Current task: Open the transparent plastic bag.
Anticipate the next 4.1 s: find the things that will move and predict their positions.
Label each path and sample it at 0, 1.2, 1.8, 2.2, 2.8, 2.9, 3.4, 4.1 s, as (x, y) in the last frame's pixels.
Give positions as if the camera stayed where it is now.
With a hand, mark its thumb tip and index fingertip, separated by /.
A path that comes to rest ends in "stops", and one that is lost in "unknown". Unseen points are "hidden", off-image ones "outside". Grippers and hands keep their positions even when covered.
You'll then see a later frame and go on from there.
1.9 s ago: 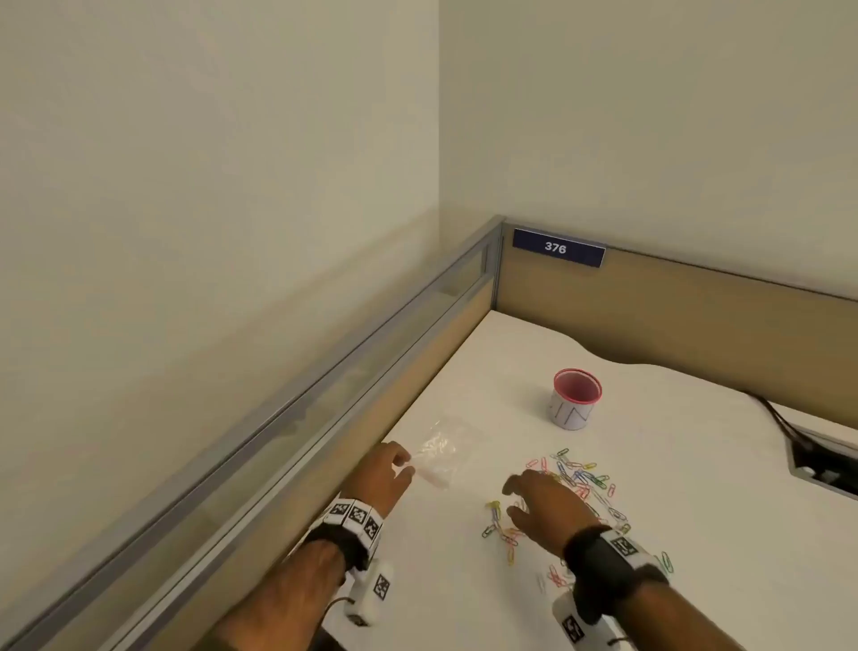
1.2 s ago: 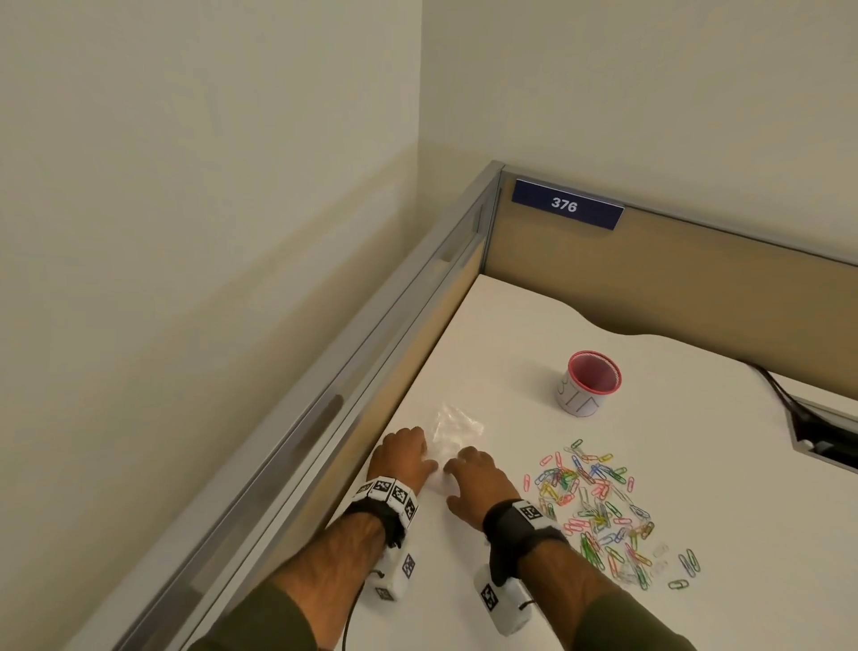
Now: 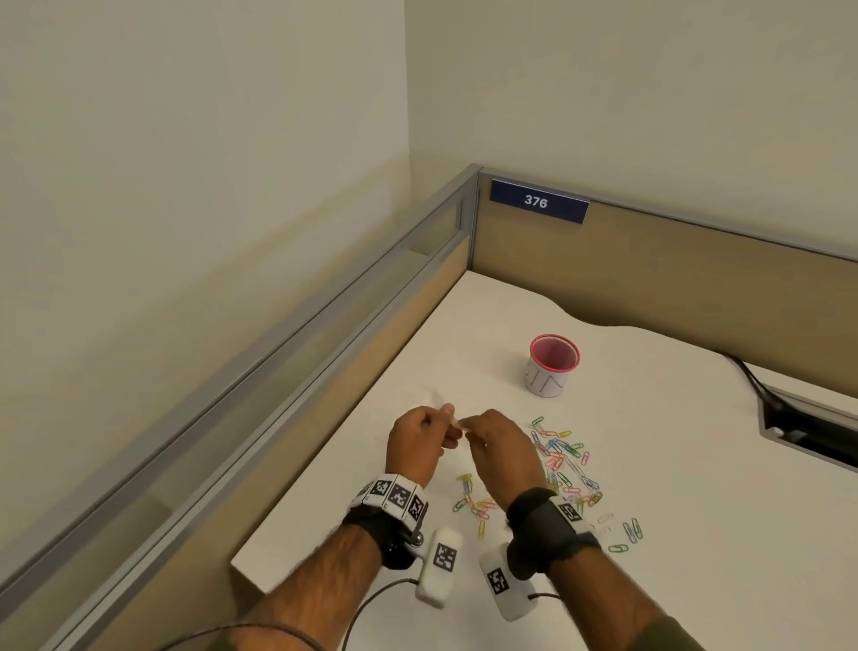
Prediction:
transparent plastic bag: (445, 413) (469, 407) (489, 425) (508, 436) (493, 421) (496, 428) stops
left hand: (446, 408)/(453, 426) (485, 418)/(485, 424) (490, 433)/(494, 439) (492, 445)/(486, 449) (490, 434)/(488, 444) (494, 433)/(493, 445) (488, 439)/(481, 447) (487, 450)/(483, 420)
right hand: (469, 430)/(455, 423) (485, 426)/(488, 430) (502, 430)/(504, 437) (525, 424)/(527, 427) (497, 446)/(489, 428) (501, 436)/(495, 433) (511, 446)/(509, 436) (512, 420)/(520, 412)

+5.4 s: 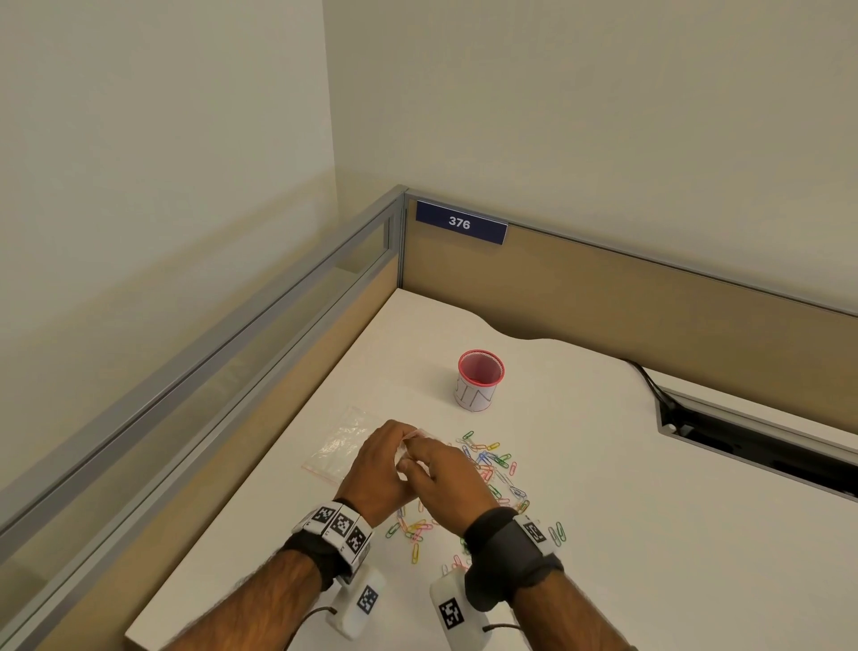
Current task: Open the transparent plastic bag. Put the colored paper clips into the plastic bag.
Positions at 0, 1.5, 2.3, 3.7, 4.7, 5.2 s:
transparent plastic bag: (404, 456) (389, 450) (400, 450) (384, 440) (402, 452) (431, 447)
left hand: (427, 475)/(421, 441) (405, 465)/(392, 425) (413, 465)/(401, 428) (401, 452)/(387, 418) (421, 464)/(404, 428) (450, 466)/(433, 430)
right hand: (405, 456)/(398, 462) (483, 508)/(485, 499) (491, 494)/(486, 491) (501, 474)/(494, 459) (490, 482)/(486, 483) (467, 422)/(465, 418)

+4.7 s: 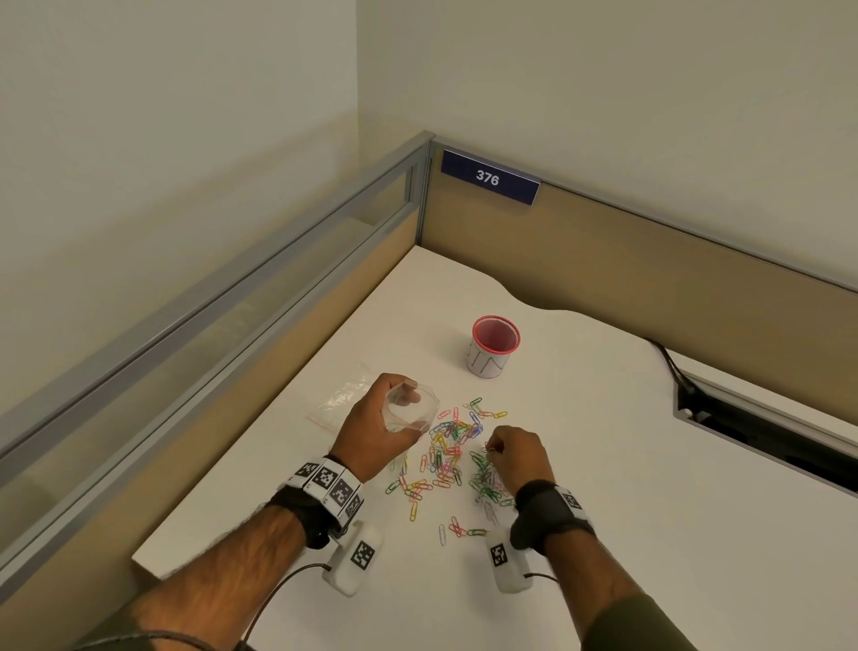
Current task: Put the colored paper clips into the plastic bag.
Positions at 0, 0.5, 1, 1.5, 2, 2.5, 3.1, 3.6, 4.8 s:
transparent plastic bag: (408, 413) (438, 411) (441, 408) (417, 415) (405, 412) (412, 413) (417, 410) (435, 410) (393, 392)
left hand: (427, 427)/(412, 390) (456, 432)/(442, 394) (457, 424)/(448, 394) (433, 429)/(422, 394) (422, 424)/(409, 391) (428, 427)/(416, 392) (436, 421)/(422, 387) (451, 425)/(441, 393) (408, 405)/(394, 372)
right hand: (495, 450)/(490, 451) (478, 390)/(477, 386) (463, 373)/(457, 372) (517, 480)/(512, 475) (466, 527)/(489, 493) (456, 497)/(474, 448) (482, 455)/(480, 457) (443, 383)/(441, 379) (476, 433)/(471, 424)

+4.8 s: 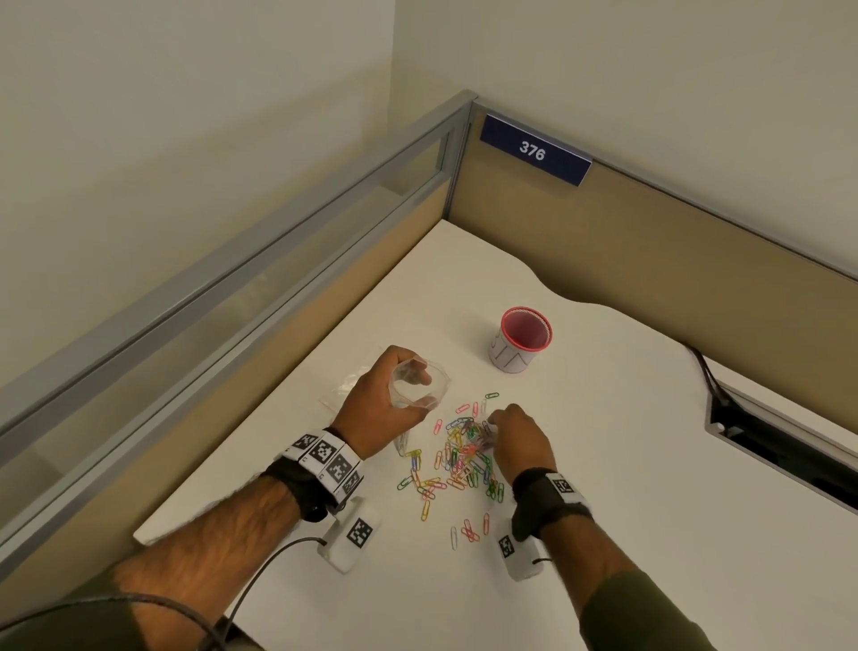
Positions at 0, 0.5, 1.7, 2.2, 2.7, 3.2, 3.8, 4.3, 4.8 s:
transparent plastic bag: (417, 389) (406, 385) (428, 426) (453, 422) (438, 415) (426, 411) (429, 405) (428, 405) (448, 410)
colored paper clips: (465, 454) (457, 457) (470, 496) (470, 496) (470, 496) (470, 496) (453, 469) (442, 469) (445, 480)
left hand: (432, 404)/(419, 368) (423, 400)/(410, 364) (446, 442)/(431, 405) (473, 436)/(460, 402) (454, 430)/(443, 395) (441, 425)/(430, 390) (442, 420)/(433, 386) (442, 418)/(433, 385) (461, 427)/(454, 394)
right hand: (497, 433)/(492, 422) (472, 431)/(469, 417) (507, 438)/(506, 432) (467, 402)/(467, 395) (529, 413)/(520, 405) (484, 471)/(491, 455) (458, 471)/(475, 443) (470, 458)/(469, 458) (495, 393)/(495, 389)

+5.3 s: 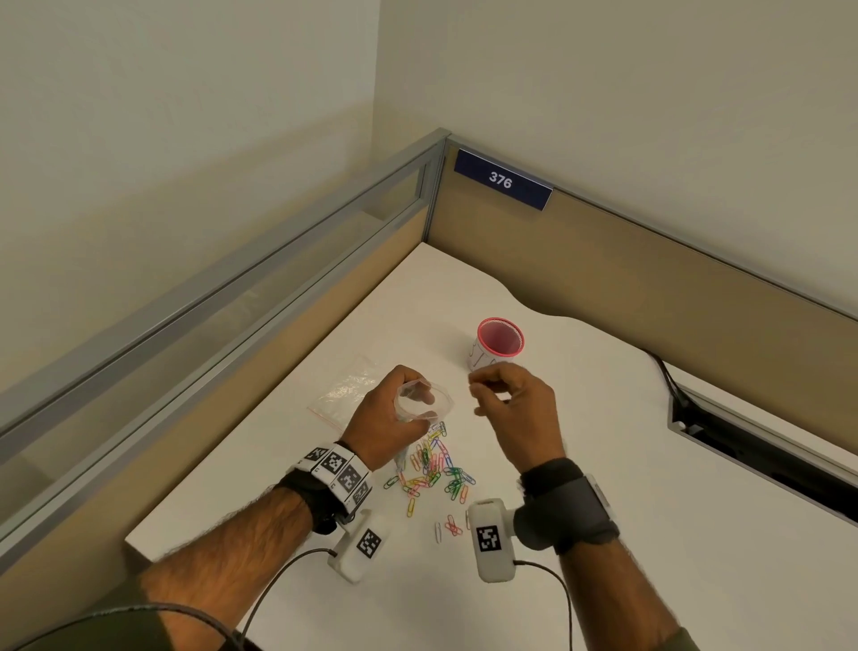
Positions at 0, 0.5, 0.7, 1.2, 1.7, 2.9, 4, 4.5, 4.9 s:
transparent plastic bag: (421, 407) (391, 409) (388, 405) (389, 404) (395, 406) (434, 408) (378, 379) (395, 376) (403, 379)
colored paper clips: (432, 468) (432, 468) (432, 468) (432, 468) (424, 465) (434, 478) (419, 466) (433, 469) (415, 491)
left hand: (433, 419)/(427, 389) (402, 420)/(396, 390) (399, 416)/(391, 387) (400, 417)/(392, 388) (405, 419)/(398, 389) (449, 422)/(442, 392) (387, 391)/(381, 362) (405, 387)/(399, 358) (411, 392)/(405, 362)
right hand: (474, 384)/(467, 378) (458, 482)/(447, 473) (456, 525)/(437, 525) (478, 468)/(468, 452) (408, 496)/(440, 469) (460, 388)/(457, 384) (443, 438)/(427, 409) (385, 466)/(380, 448) (412, 480)/(406, 475)

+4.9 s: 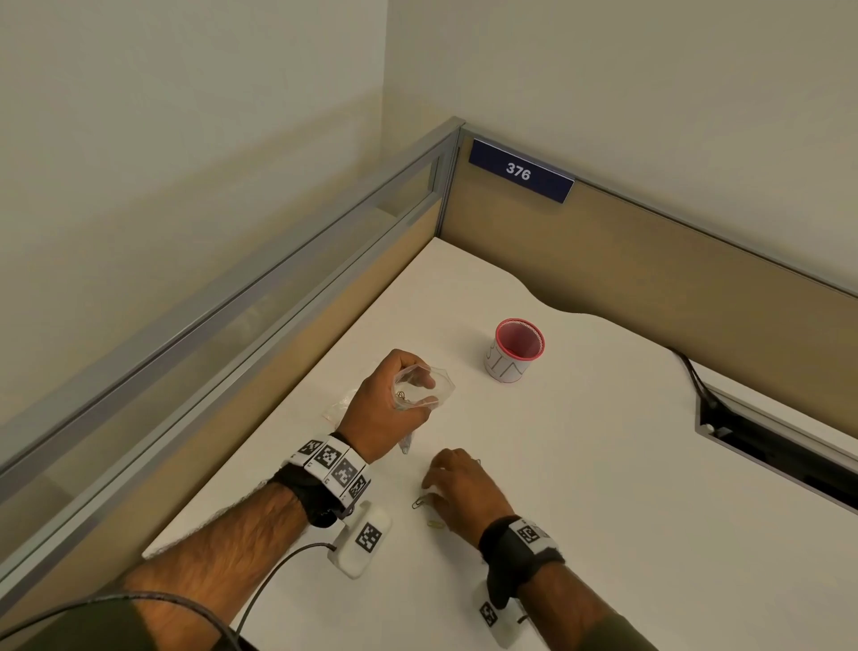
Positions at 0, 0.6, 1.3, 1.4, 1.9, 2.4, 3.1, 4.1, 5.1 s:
transparent plastic bag: (421, 392) (423, 414) (428, 414) (428, 413) (431, 413) stops
colored paper clips: (433, 502) (468, 495) (460, 501) (460, 501) (472, 499) (472, 499) (472, 499) (474, 504) (478, 496)
left hand: (429, 405)/(422, 373) (433, 426)/(424, 394) (436, 427)/(431, 396) (436, 425)/(432, 395) (440, 423)/(434, 393) (452, 425)/(447, 395) (446, 424)/(439, 394) stops
right hand: (431, 492)/(424, 486) (465, 500)/(468, 459) (472, 485)/(473, 483) (476, 481)/(481, 482) (510, 446)/(505, 444) (452, 397)/(445, 391) (499, 482)/(497, 479) (465, 523)/(482, 476) (491, 476)/(482, 474)

